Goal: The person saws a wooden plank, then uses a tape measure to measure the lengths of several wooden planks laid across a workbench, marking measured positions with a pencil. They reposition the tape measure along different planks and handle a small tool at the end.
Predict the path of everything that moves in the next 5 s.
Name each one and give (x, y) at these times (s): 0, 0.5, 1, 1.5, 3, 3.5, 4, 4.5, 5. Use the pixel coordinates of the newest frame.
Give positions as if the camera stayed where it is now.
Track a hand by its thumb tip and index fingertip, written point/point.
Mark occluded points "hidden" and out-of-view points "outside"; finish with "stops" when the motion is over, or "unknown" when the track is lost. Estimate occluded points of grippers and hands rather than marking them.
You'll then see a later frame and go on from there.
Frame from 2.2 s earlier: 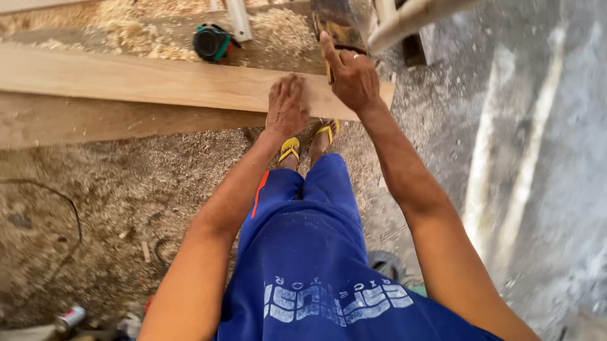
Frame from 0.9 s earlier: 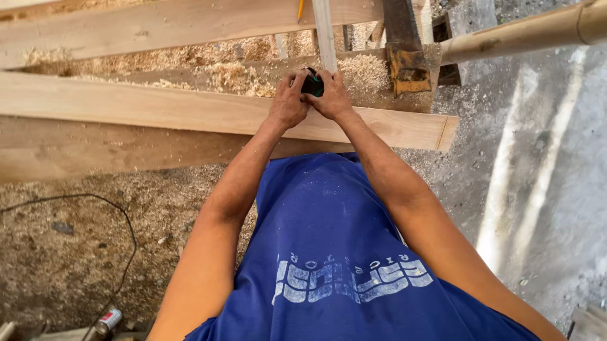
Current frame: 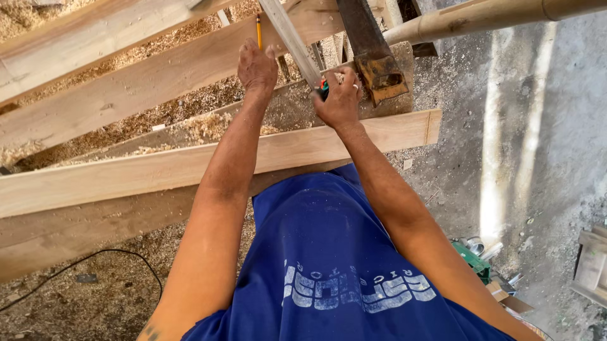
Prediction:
black, teal and orange tape measure: (323, 89) (297, 105) (289, 110) (305, 99) (25, 228) outside outside outside outside
yellow pencil: (259, 33) (261, 53) (290, 80) (331, 81) (57, 155) outside hidden hidden hidden
left hand: (272, 43)/(258, 43) (268, 64)/(265, 69) (282, 107)/(281, 100) (317, 124)/(305, 92) (40, 208)/(41, 217) outside outside outside outside
right hand: (316, 97)/(329, 73) (297, 124)/(303, 86) (281, 87)/(284, 93) (327, 86)/(324, 79) (25, 182)/(32, 175) outside outside outside outside

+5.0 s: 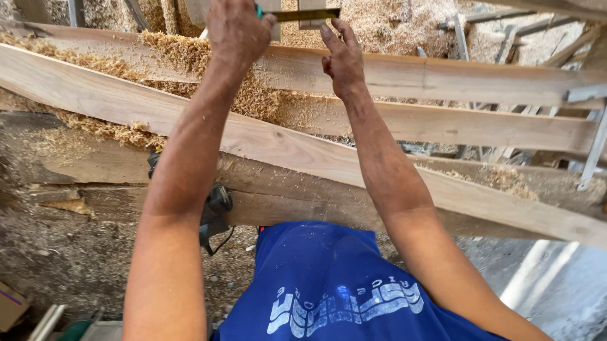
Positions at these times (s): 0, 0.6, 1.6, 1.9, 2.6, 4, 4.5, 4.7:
black, teal and orange tape measure: (258, 12) (385, 178) (508, 220) (515, 210) (540, 224) (575, 226) stops
yellow pencil: hidden (421, 193) (518, 265) (550, 247) hidden hidden hidden hidden
long pale wooden plank: (256, 142) (256, 142) (425, 201) (440, 203) (532, 239) (555, 243) stops
left hand: (279, 26)/(259, 19) (401, 188)/(377, 177) (513, 228)/(504, 213) (522, 218)/(508, 206) (547, 229)/(536, 218) (580, 232)/(572, 220) stops
right hand: (325, 32)/(330, 23) (412, 184)/(412, 188) (518, 257)/(511, 256) (557, 240)/(548, 237) (594, 237)/(585, 240) (573, 251)/outside (570, 252)/outside (568, 251)/(606, 241)

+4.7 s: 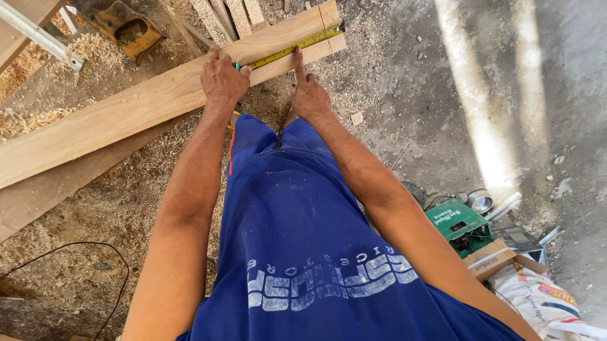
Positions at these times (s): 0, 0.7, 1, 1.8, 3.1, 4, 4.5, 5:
black, teal and orange tape measure: (236, 67) (241, 68) (239, 69) (237, 70) (232, 63) (232, 61) (235, 61) (183, 80)
left hand: (248, 69)/(229, 62) (252, 70)/(232, 64) (250, 71)/(230, 63) (248, 71)/(230, 66) (245, 64)/(226, 62) (245, 63)/(225, 59) (252, 62)/(225, 60) (203, 78)/(175, 77)
right hand: (289, 95)/(301, 48) (290, 94)/(304, 49) (294, 95)/(303, 51) (289, 96)/(302, 51) (289, 85)/(298, 45) (289, 81)/(297, 45) (287, 77)/(304, 40) (295, 73)/(312, 32)

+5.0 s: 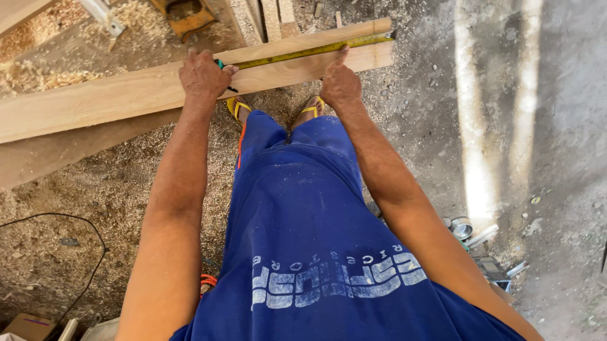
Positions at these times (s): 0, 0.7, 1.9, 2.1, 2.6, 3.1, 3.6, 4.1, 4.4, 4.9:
black, teal and orange tape measure: (218, 65) (184, 77) (171, 81) (174, 79) (179, 79) (174, 81) (170, 78) (169, 77) (167, 77) (199, 77)
left hand: (238, 68)/(210, 61) (200, 77)/(165, 65) (186, 58)/(177, 58) (185, 54)/(179, 54) (192, 55)/(190, 56) (199, 68)/(188, 61) (196, 67)/(187, 62) (196, 68)/(185, 61) (197, 68)/(183, 61) (207, 73)/(189, 69)
right hand: (329, 80)/(355, 44) (341, 79)/(365, 37) (240, 94)/(228, 56) (240, 92)/(235, 52) (241, 88)/(239, 51) (235, 88)/(235, 53) (234, 93)/(232, 53) (232, 96)/(229, 51) (235, 93)/(227, 50) (214, 89)/(207, 55)

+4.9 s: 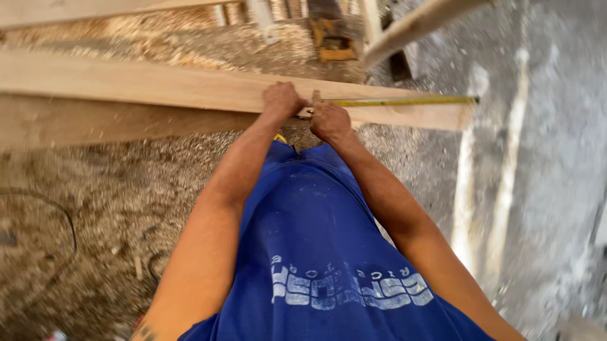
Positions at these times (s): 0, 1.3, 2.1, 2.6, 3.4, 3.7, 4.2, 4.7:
black, teal and orange tape measure: (298, 104) (130, 175) outside outside outside outside outside outside
left hand: (309, 103)/(291, 96) (119, 159)/(129, 159) outside outside outside outside outside outside
right hand: (316, 116)/(320, 90) (105, 159)/(117, 149) outside outside outside outside outside outside

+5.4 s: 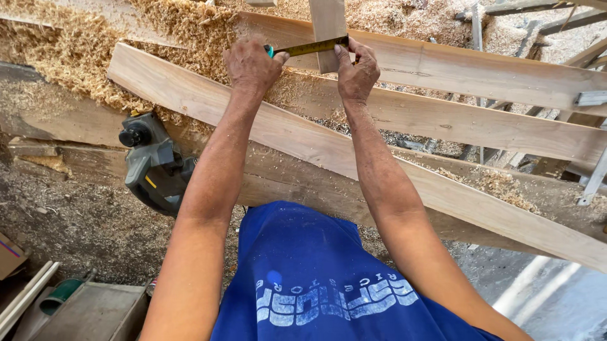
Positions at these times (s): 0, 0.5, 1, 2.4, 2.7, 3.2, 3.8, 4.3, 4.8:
black, teal and orange tape measure: (268, 52) (297, 49) (299, 48) (299, 50) (298, 51) (301, 50) (299, 43) (282, 35) (326, 87)
yellow pencil: hidden hidden hidden (344, 77) (344, 77) (344, 77) (340, 74) (337, 34) hidden
narrow wooden slat: (329, 28) (330, 30) (329, 31) (331, 37) (332, 37) (334, 37) (332, 31) (327, 11) hidden
left hand: (286, 56)/(263, 58) (315, 53)/(291, 49) (311, 53)/(291, 44) (308, 55)/(289, 45) (310, 56)/(288, 46) (316, 56)/(294, 48) (312, 48)/(291, 42) (299, 38)/(275, 36) (339, 95)/(317, 94)
right hand: (338, 46)/(346, 40) (339, 46)/(348, 38) (336, 50)/(349, 37) (314, 75)/(353, 47) (314, 75)/(354, 47) (315, 74)/(355, 48) (312, 67)/(348, 47) (312, 38)/(349, 8) (359, 111)/(373, 103)

